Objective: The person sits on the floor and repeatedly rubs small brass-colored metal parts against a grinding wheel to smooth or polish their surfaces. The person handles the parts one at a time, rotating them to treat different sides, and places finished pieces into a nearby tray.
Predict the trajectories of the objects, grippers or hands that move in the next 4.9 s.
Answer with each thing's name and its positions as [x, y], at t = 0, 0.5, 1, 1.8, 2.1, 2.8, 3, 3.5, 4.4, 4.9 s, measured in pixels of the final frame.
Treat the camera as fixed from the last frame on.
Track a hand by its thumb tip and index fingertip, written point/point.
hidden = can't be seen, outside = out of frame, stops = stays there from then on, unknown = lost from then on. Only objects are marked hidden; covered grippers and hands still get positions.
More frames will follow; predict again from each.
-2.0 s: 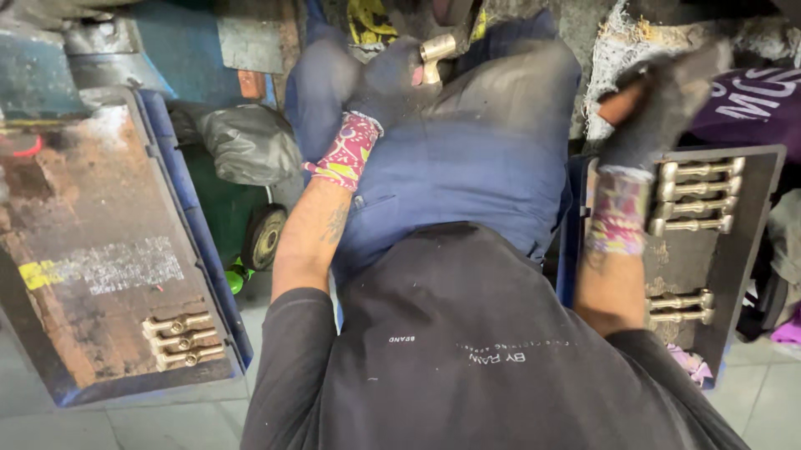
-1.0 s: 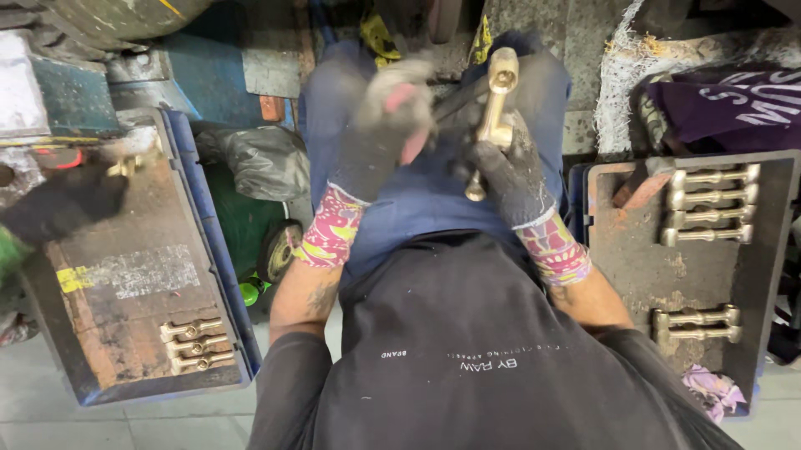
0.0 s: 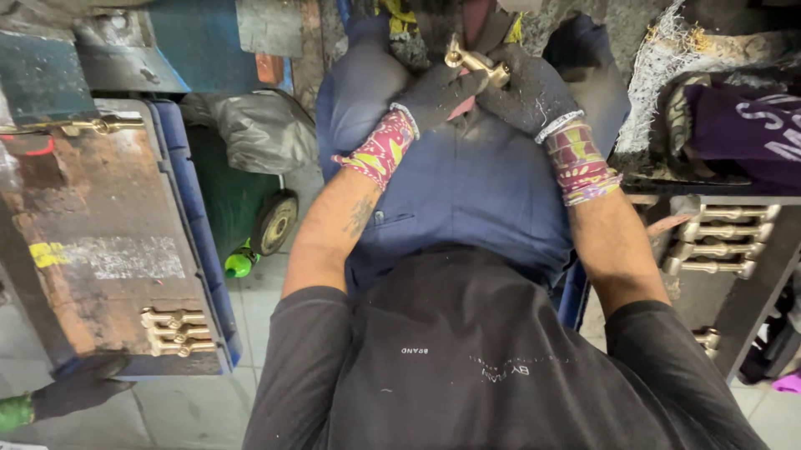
brass faucet body with cylindrical ends: [479, 65] [499, 63] [483, 63] [503, 69] [495, 65] [508, 115] [563, 201] [601, 272] [508, 63] [493, 78]
left hand: [484, 80]/[458, 103] [504, 82]/[492, 96] [494, 81]/[476, 98] [507, 84]/[495, 99] [503, 77]/[489, 95] [491, 114]/[485, 123] [527, 212]/[525, 200] [583, 284]/[606, 228] [511, 83]/[507, 98] [507, 103]/[494, 87]
right hand: [478, 90]/[491, 61] [498, 83]/[508, 58] [484, 86]/[495, 57] [506, 81]/[515, 59] [496, 88]/[509, 64] [496, 131]/[513, 86] [531, 209]/[558, 153] [567, 272]/[622, 217] [513, 94]/[528, 51] [485, 104]/[500, 75]

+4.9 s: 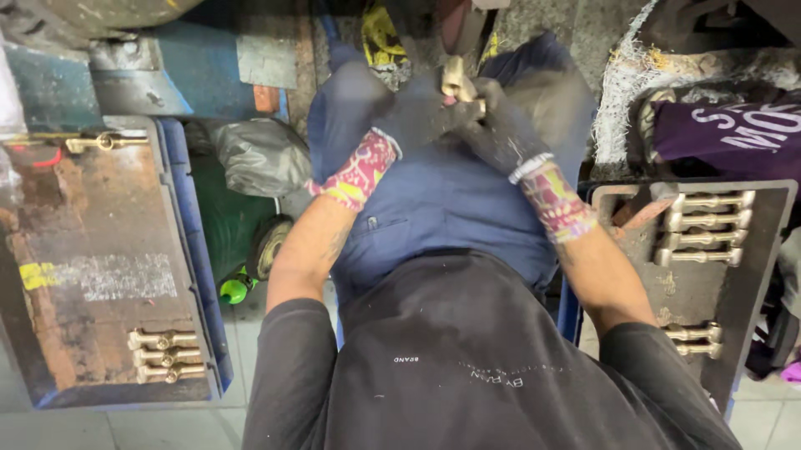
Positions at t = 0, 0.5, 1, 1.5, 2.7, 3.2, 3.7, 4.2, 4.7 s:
brass faucet body with cylindrical ends: [464, 90] [464, 112] [457, 118] [494, 160] [431, 104] [429, 104] [434, 102] [427, 105] [434, 126]
left hand: [478, 111]/[466, 99] [476, 108]/[460, 105] [468, 113]/[449, 109] [478, 176]/[473, 137] [426, 117]/[430, 96] [417, 122]/[423, 102] [424, 120]/[428, 99] [419, 128]/[423, 103] [409, 148]/[407, 125]
right hand: [459, 114]/[470, 88] [451, 121]/[461, 102] [446, 130]/[454, 114] [493, 155]/[533, 108] [432, 114]/[436, 106] [426, 116]/[430, 106] [429, 112]/[434, 98] [423, 118]/[428, 110] [433, 147]/[446, 109]

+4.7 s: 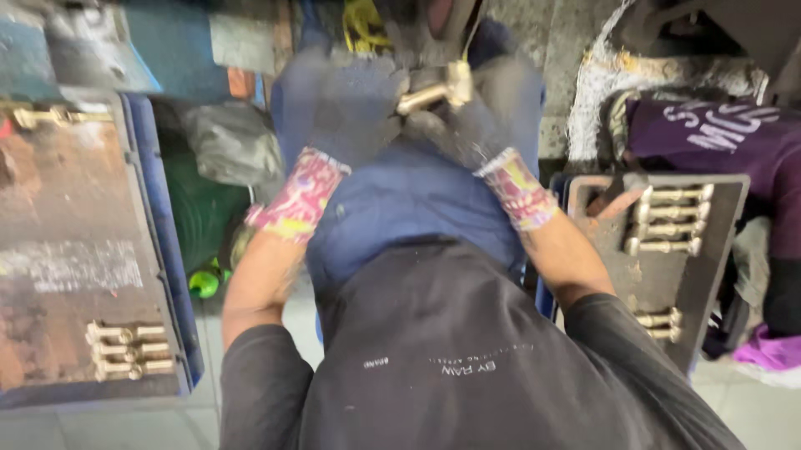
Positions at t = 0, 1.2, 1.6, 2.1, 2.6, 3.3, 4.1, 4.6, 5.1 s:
brass faucet body with cylindrical ends: [419, 99] [423, 72] [415, 76] [480, 134] [472, 133] [458, 78] [471, 88] [456, 77] [475, 83]
left hand: [394, 119]/[392, 95] [415, 94]/[415, 72] [402, 112]/[398, 86] [442, 161]/[440, 110] [447, 130]/[447, 108] [455, 84]/[455, 94] [467, 100]/[465, 108] [454, 81]/[456, 89] [478, 90]/[469, 103]
right hand: [418, 121]/[432, 82] [421, 85]/[428, 76] [409, 91]/[411, 83] [458, 143]/[456, 129] [476, 146]/[470, 125] [457, 96]/[472, 87] [460, 108]/[478, 95] [449, 95]/[467, 89] [466, 102]/[487, 94]

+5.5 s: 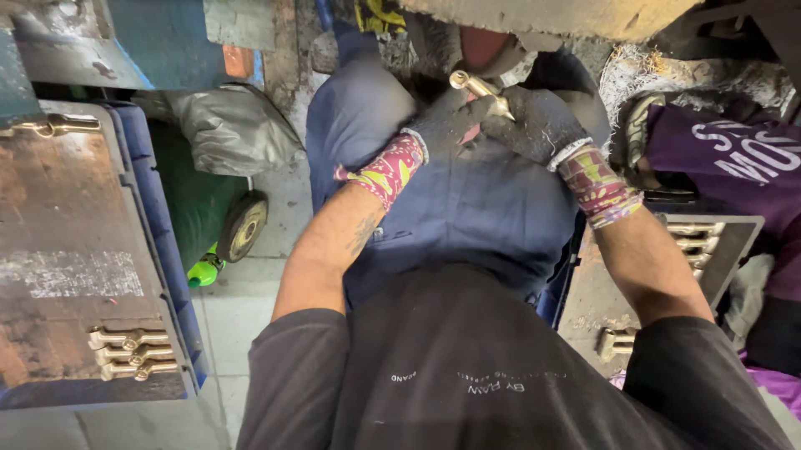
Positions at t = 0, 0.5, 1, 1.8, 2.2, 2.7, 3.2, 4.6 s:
brass faucet body with cylindrical ends: [492, 98] [499, 155] [564, 302] [466, 127] [463, 126] [501, 162] [481, 126] [440, 114]
left hand: [489, 113]/[494, 116] [473, 155]/[465, 127] [570, 331]/[573, 285] [484, 123]/[459, 114] [479, 122]/[460, 107] [484, 182]/[487, 146] [468, 141]/[457, 132] [440, 113]/[427, 114]
right hand: [486, 129]/[501, 112] [497, 184]/[527, 171] [533, 289]/[563, 247] [456, 139]/[452, 120] [452, 136]/[447, 127] [487, 175]/[501, 138] [458, 150]/[458, 135] [426, 129]/[422, 114]

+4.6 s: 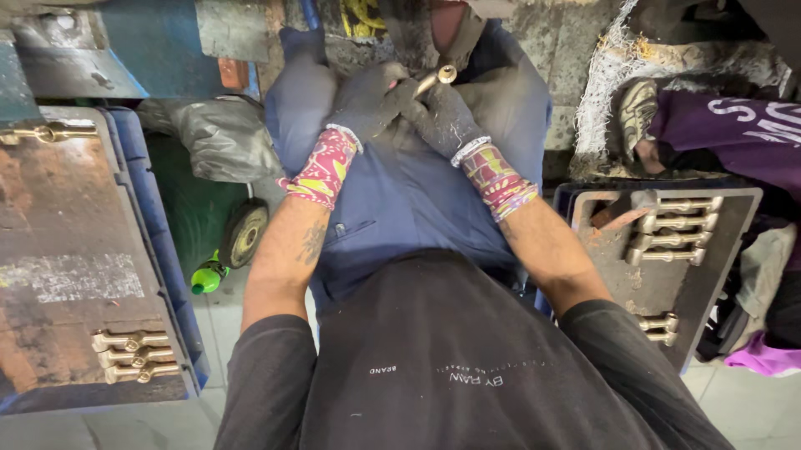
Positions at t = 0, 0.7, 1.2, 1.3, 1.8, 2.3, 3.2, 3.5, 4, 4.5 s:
brass faucet body with cylindrical ends: [419, 90] [427, 96] [407, 97] [423, 87] [469, 193] [477, 195] [444, 118] [434, 114] [481, 172] [527, 195]
left hand: [417, 88]/[408, 92] [425, 93]/[414, 91] [412, 86]/[401, 87] [418, 95]/[406, 86] [490, 251]/[476, 213] [480, 226]/[469, 174] [439, 113]/[430, 122] [430, 109]/[423, 118] [472, 183]/[469, 139] [514, 216]/[511, 170]
right hand: [406, 105]/[402, 93] [414, 114]/[423, 104] [398, 108]/[395, 101] [421, 95]/[403, 94] [512, 184]/[497, 171] [487, 210]/[492, 184] [437, 132]/[441, 116] [425, 125]/[430, 92] [476, 186]/[492, 148] [539, 197]/[545, 170]

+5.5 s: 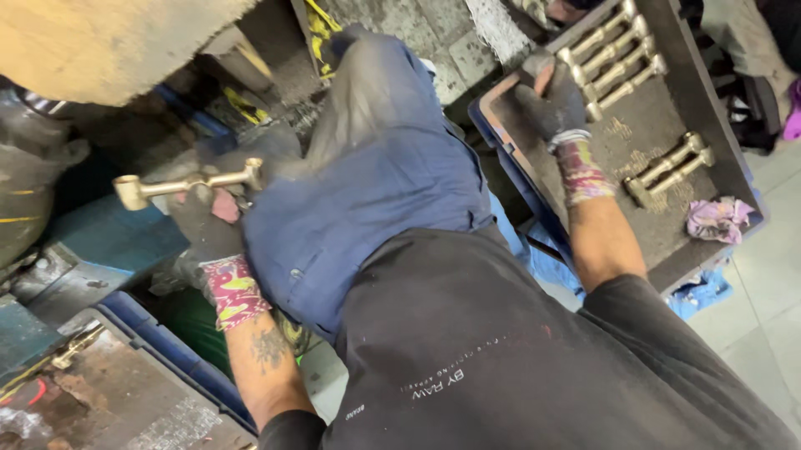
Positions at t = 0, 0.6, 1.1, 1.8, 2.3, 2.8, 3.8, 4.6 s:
brass faucet body with cylindrical ends: [194, 185] [187, 166] [176, 172] [178, 175] [210, 190] [285, 200] [261, 102] [288, 90]
reddish-brown polishing compound bar: [539, 80] [314, 103] [299, 103] [547, 19] [558, 49] [567, 72] stops
left hand: [196, 185]/[190, 178] [195, 171]/[189, 163] [178, 180]/[176, 174] [177, 174]/[182, 174] [212, 193]/[188, 179] [230, 247]/[224, 231] [280, 113]/[287, 122] [304, 100]/[309, 116]
right hand: [520, 88]/[553, 66] [300, 108]/[287, 91] [279, 110]/[262, 108] [497, 65]/[531, 33] [469, 103]/[510, 58] [280, 228]/[276, 219] [274, 122]/[262, 95] [293, 108]/[291, 84]

